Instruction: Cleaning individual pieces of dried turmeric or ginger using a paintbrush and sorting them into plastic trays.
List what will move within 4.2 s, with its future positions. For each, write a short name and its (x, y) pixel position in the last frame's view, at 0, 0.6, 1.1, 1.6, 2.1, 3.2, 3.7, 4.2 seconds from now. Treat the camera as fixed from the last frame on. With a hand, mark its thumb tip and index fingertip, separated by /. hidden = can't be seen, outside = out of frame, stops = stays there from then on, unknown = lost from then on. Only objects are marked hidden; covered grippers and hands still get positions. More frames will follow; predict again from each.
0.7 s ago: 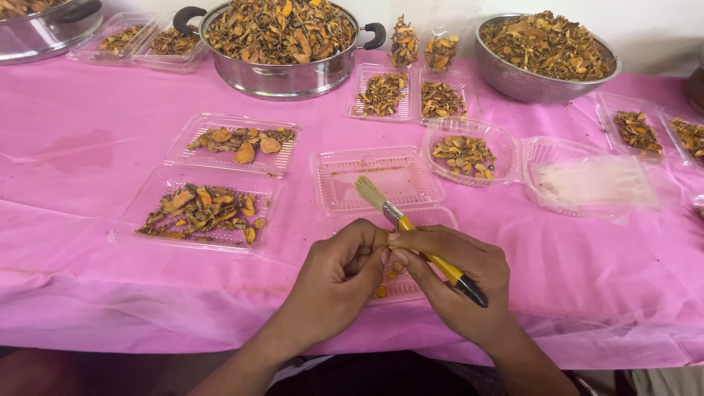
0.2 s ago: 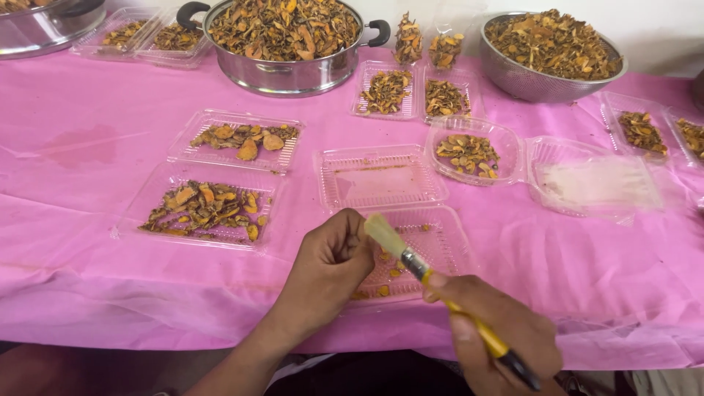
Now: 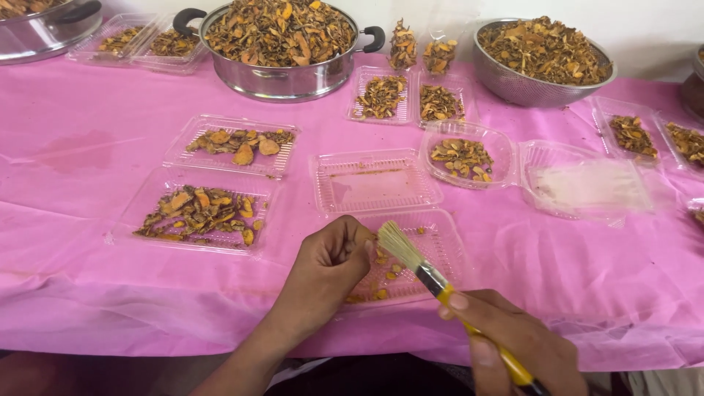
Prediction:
yellow-handled paintbrush: (458, 307) (470, 234) (482, 236) (492, 235) (501, 240) (461, 317) (452, 273) (425, 274)
small dried turmeric piece: hidden hidden hidden hidden hidden (392, 238) (396, 259) (400, 278)
left hand: (372, 241)/(358, 259) (383, 268)/(380, 263) (363, 266)/(361, 274) (459, 123)/(447, 134) (404, 225)/(406, 221) (383, 229)/(384, 247) (389, 250)/(385, 270) (396, 284)/(394, 298)
right hand: (475, 322)/(450, 295) (475, 246)/(460, 231) (486, 244)/(469, 232) (493, 238)/(481, 229) (499, 243)/(486, 233) (473, 328)/(456, 303) (432, 291)/(433, 276) (408, 285)/(409, 273)

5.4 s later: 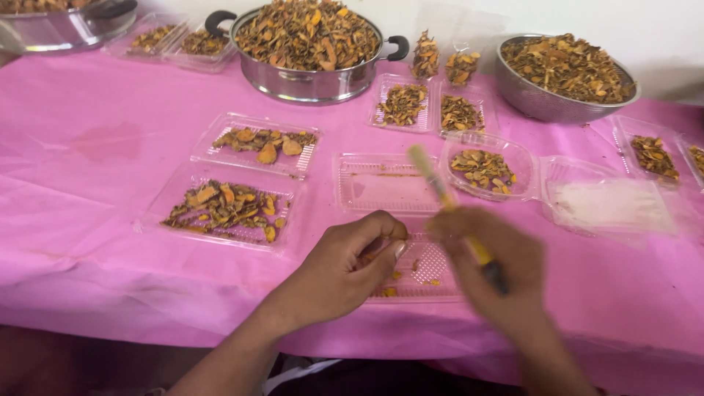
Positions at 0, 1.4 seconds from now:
yellow-handled paintbrush: (458, 218) (373, 231)
left hand: (398, 246)/(399, 252) (348, 247)/(367, 233)
right hand: (445, 229)/(437, 225) (351, 291)/(350, 289)

